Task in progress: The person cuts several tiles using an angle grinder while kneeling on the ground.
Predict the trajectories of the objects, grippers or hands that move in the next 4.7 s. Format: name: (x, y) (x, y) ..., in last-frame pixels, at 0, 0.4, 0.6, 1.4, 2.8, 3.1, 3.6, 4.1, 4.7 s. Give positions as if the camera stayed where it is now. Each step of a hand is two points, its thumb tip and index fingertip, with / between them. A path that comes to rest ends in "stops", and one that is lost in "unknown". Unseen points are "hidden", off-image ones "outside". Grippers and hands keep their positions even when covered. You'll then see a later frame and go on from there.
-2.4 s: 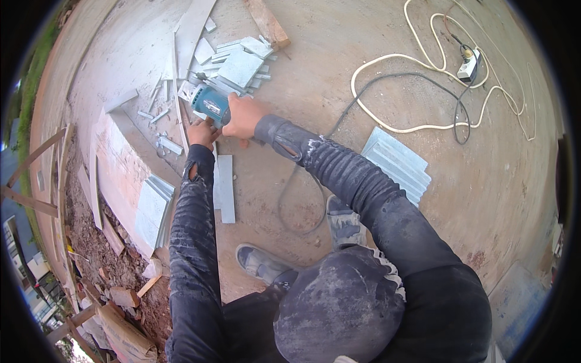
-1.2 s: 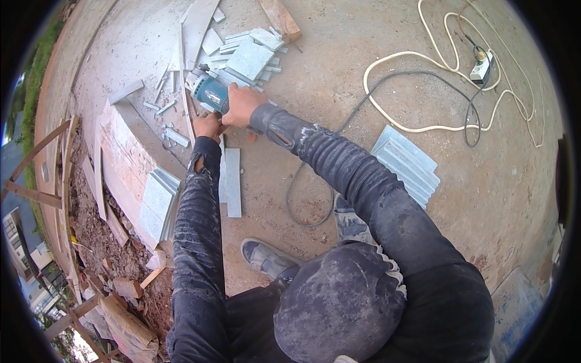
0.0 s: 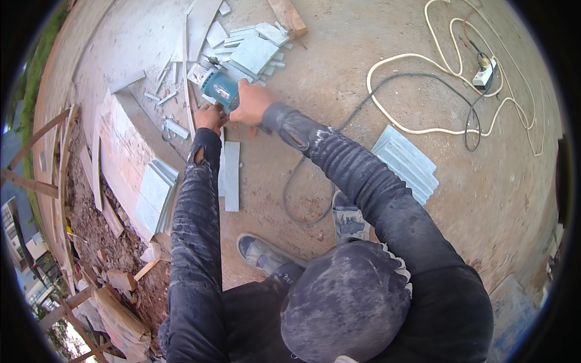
teal angle grinder: (222, 89) (224, 91) (225, 92) (234, 98) (252, 110) (255, 112) (256, 112) (246, 107) (238, 101)
right hand: (236, 115)/(248, 90) (237, 118)/(250, 93) (240, 118)/(252, 93) (251, 126)/(259, 101) (268, 137)/(277, 113) (272, 137)/(278, 112) (274, 138)/(280, 113) (262, 133)/(273, 111) (255, 126)/(264, 102)

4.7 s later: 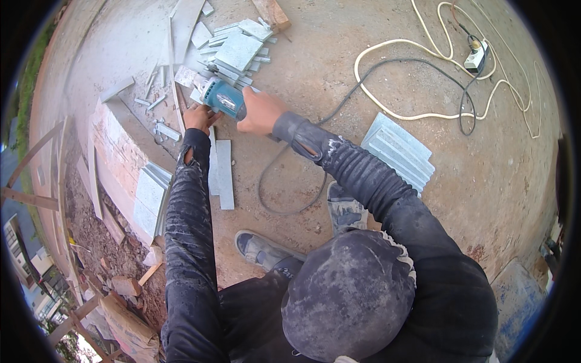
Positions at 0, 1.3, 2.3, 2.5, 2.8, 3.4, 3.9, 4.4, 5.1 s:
teal angle grinder: (226, 99) (207, 86) (213, 89) (214, 90) (215, 91) (221, 93) (225, 95) (229, 98) (244, 103)
right hand: (244, 123)/(252, 99) (220, 112)/(233, 85) (230, 115)/(240, 87) (231, 116)/(241, 89) (233, 116)/(242, 90) (240, 121)/(249, 93) (244, 126)/(252, 96) (245, 128)/(254, 99) (261, 134)/(270, 108)

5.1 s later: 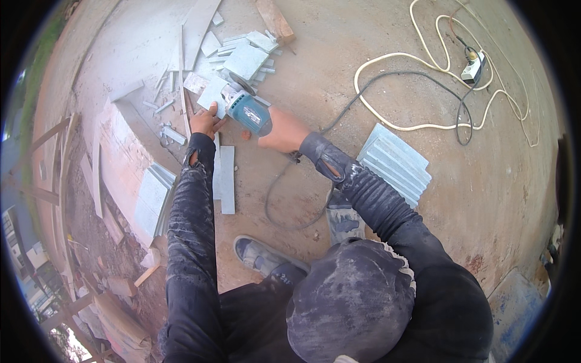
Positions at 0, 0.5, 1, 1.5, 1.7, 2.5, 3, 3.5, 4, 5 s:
teal angle grinder: (248, 112) (279, 110) (281, 108) (284, 95) (292, 87) (300, 76) (225, 90) (214, 93) stops
square pale blue tile: (214, 96) (130, 153) (129, 171) stops
pale blue tile with marked line: (150, 202) (150, 202) (145, 206) (120, 208) (114, 175) (224, 77) (223, 82) (228, 79) (223, 80) (223, 81)
left hand: (213, 102)/(214, 106) (128, 154)/(131, 157) (152, 208)/(137, 192) (149, 214)/(121, 195) (149, 179)/(122, 167) (237, 103)/(207, 89) (215, 110)/(210, 115) (213, 107)/(214, 111) stops
right hand: (262, 142)/(272, 118) (285, 137)/(291, 118) (288, 136)/(292, 120) (293, 129)/(297, 115) (300, 122)/(304, 108) (304, 110)/(311, 88) (241, 113)/(251, 91) (229, 117)/(238, 93) (224, 117)/(234, 93) (225, 120)/(236, 94)

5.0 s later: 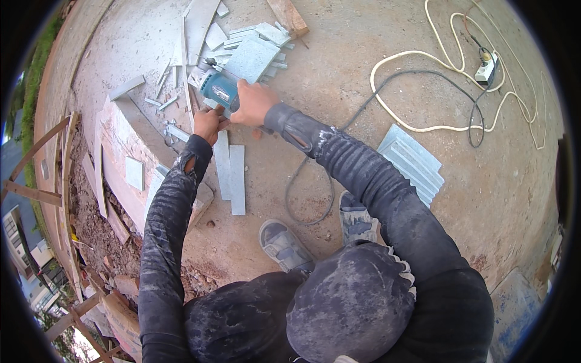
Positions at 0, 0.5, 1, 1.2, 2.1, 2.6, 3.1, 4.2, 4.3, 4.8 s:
teal angle grinder: (222, 91) (229, 94) (237, 99) (239, 100) (255, 110) (263, 116) (261, 114) (244, 102) (242, 101) (232, 94)
right hand: (236, 118)/(247, 89) (248, 118)/(255, 96) (254, 127)/(263, 101) (255, 128)/(265, 104) (269, 139)/(280, 115) (280, 142)/(285, 114) (278, 140)/(284, 115) (259, 130)/(269, 104) (259, 130)/(268, 104) (251, 119)/(259, 96)

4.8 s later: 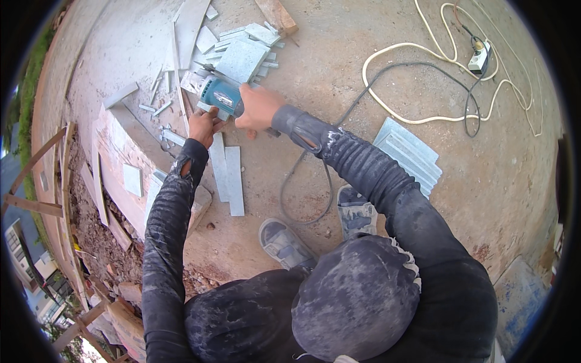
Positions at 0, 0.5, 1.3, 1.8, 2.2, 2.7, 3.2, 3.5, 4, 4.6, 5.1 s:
right hand: (244, 120)/(251, 97) (232, 115)/(242, 89) (230, 114)/(241, 87) (233, 116)/(244, 88) (237, 118)/(247, 90) (239, 117)/(248, 90) (242, 120)/(250, 94) (243, 119)/(252, 94) (248, 122)/(256, 98) (249, 124)/(257, 98) (253, 130)/(261, 103)

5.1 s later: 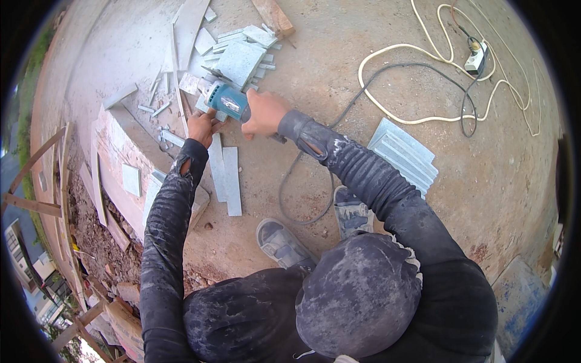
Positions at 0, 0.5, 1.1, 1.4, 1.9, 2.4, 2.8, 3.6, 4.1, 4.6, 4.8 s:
teal angle grinder: (231, 102) (234, 103) (237, 105) (240, 107) (243, 109) (247, 111) (250, 112) (278, 109) (288, 108) (297, 105) (294, 105)
pale blue tile with marked line: (226, 80) (226, 80) (225, 80) (225, 81) (225, 81) (215, 96) (214, 96) (204, 110) (170, 126) (125, 167) (129, 172)
left hand: (213, 107)/(214, 107) (213, 106)/(215, 107) (214, 109)/(214, 109) (212, 107)/(214, 109) (213, 104)/(214, 109) (213, 103)/(214, 107) (213, 103)/(215, 106) (198, 115)/(201, 114) (168, 129)/(169, 129) (121, 172)/(124, 171) (126, 179)/(129, 181)
right hand: (251, 131)/(258, 104) (253, 132)/(260, 104) (250, 134)/(263, 105) (250, 134)/(264, 107) (252, 136)/(267, 107) (256, 136)/(271, 111) (265, 137)/(272, 111) (291, 142)/(296, 110) (299, 141)/(301, 113) (305, 137)/(305, 114) (302, 136)/(303, 113)

